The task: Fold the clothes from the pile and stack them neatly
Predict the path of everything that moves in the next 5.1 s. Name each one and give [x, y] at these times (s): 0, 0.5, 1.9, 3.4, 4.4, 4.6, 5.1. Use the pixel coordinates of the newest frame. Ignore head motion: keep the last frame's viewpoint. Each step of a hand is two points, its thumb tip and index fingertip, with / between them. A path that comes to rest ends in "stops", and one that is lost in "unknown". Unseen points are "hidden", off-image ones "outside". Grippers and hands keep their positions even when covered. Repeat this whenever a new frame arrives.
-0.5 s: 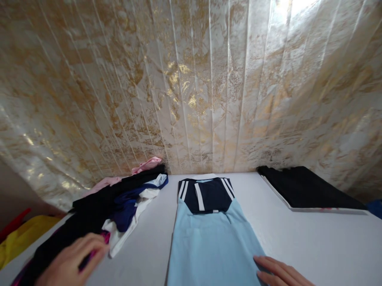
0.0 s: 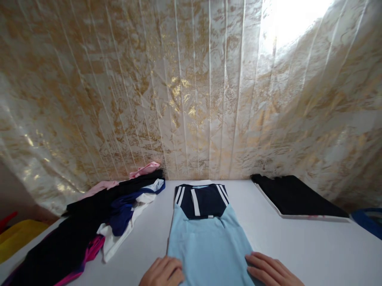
light blue shirt with navy striped collar: [206, 248] [208, 249] [201, 216] [202, 223] [201, 219] [202, 221] [203, 217]

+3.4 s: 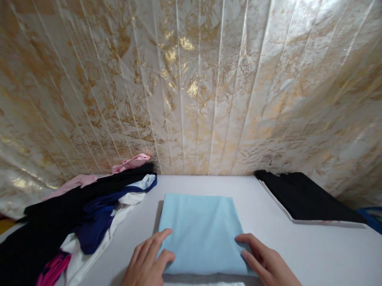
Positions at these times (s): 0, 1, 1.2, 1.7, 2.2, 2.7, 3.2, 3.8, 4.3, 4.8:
light blue shirt with navy striped collar: [202, 232] [200, 225] [201, 230] [202, 223] [202, 224] [205, 227] [208, 227] [207, 230] [207, 226] [202, 227]
left hand: [159, 267]/[172, 260] [177, 241]/[178, 218] [184, 223]/[187, 209] [226, 191]/[218, 195] [227, 191]/[221, 191] [231, 195]/[226, 193] [233, 189]/[231, 193] [237, 197]/[233, 199] [190, 238]/[194, 227] unknown
right hand: [242, 251]/[236, 244] [243, 235]/[238, 222] [243, 239]/[238, 225] [245, 244]/[234, 239] [244, 244]/[236, 242] [248, 240]/[240, 232] [240, 224]/[245, 230] [240, 229]/[248, 238] [244, 215]/[243, 218] [173, 191]/[175, 194]

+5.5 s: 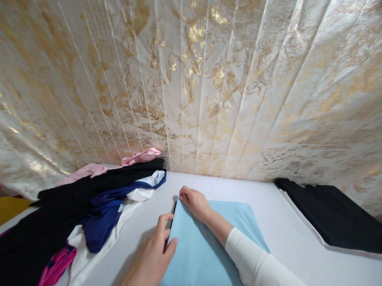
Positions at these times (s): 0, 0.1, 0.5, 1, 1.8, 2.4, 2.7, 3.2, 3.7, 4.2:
light blue shirt with navy striped collar: [210, 240] [211, 240] [210, 243] [213, 247] [209, 243] [210, 247] [211, 249] [213, 244] stops
left hand: [170, 237]/[174, 222] [168, 240]/[172, 225] [165, 254]/[168, 232] [173, 267]/[187, 237] outside/[263, 277] outside [252, 274]/[257, 245] [253, 208]/[249, 211] [254, 212]/[249, 212] [259, 220]/[258, 213]
right hand: [182, 196]/[181, 196] [180, 198]/[179, 198] [179, 196]/[178, 195] [206, 204]/[204, 194] [250, 214]/[246, 215] [246, 214]/[248, 219] [253, 222]/[257, 233] [258, 242]/[263, 246] [256, 249]/outside [256, 267]/outside

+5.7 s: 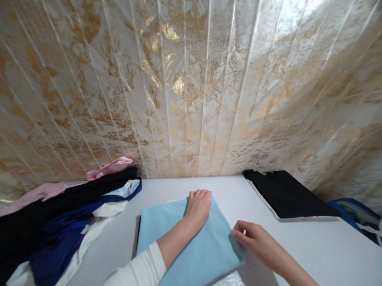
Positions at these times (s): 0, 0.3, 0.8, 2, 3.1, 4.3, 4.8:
left hand: [210, 200]/[213, 195] [207, 195]/[207, 196] [209, 191]/[211, 190] [213, 199]/[215, 199] [143, 230]/[141, 236] [140, 217]/[141, 218] [149, 207]/[145, 204]
right hand: [231, 232]/[237, 242] [221, 219]/[227, 225] [218, 222]/[231, 232] [251, 268]/[229, 239] [215, 206]/[218, 211] [210, 197]/[217, 205] [214, 196]/[219, 206]

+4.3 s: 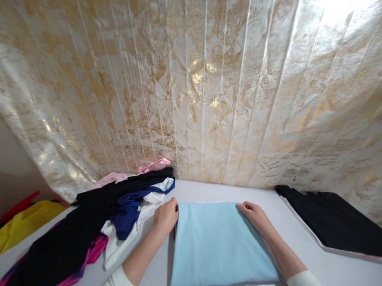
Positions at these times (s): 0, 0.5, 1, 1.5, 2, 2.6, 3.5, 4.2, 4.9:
light blue shirt with navy striped collar: [218, 240] [216, 235] [215, 233] [215, 234] [215, 232] [219, 234] stops
left hand: [175, 208]/[176, 209] [182, 202]/[178, 199] [184, 200]/[175, 213] [188, 201]/[177, 213] [187, 204]/[176, 209] [187, 211]/[175, 221] [183, 228]/[168, 241] [186, 244]/[168, 252] [184, 223]/[170, 234]
right hand: [238, 204]/[244, 214] [241, 204]/[247, 215] [240, 204]/[247, 215] [243, 206]/[252, 219] [241, 207]/[249, 218] [250, 223]/[261, 236] [258, 253]/[274, 268] [264, 257]/[279, 275] [260, 230]/[266, 244]

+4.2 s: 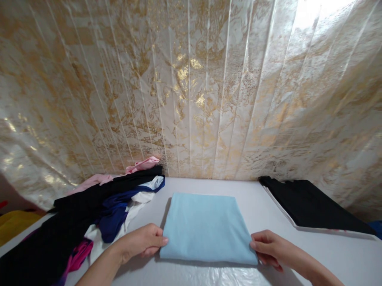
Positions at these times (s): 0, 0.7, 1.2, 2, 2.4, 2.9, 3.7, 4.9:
light blue shirt with navy striped collar: [206, 226] [206, 228] [205, 227] [206, 222] [206, 222] [206, 218] [203, 210] [203, 214]
left hand: [174, 239]/[157, 249] [173, 219]/[159, 231] [178, 193]/[176, 197] [182, 187]/[174, 195] [178, 188]/[177, 194] [180, 188]/[179, 189] [174, 194]/[174, 185] [220, 251]/[223, 219]
right hand: [247, 242]/[260, 256] [243, 219]/[250, 231] [229, 195]/[238, 206] [234, 203]/[232, 200] [231, 194]/[235, 203] [231, 197]/[231, 196] [231, 199]/[230, 192] [236, 201]/[235, 197]

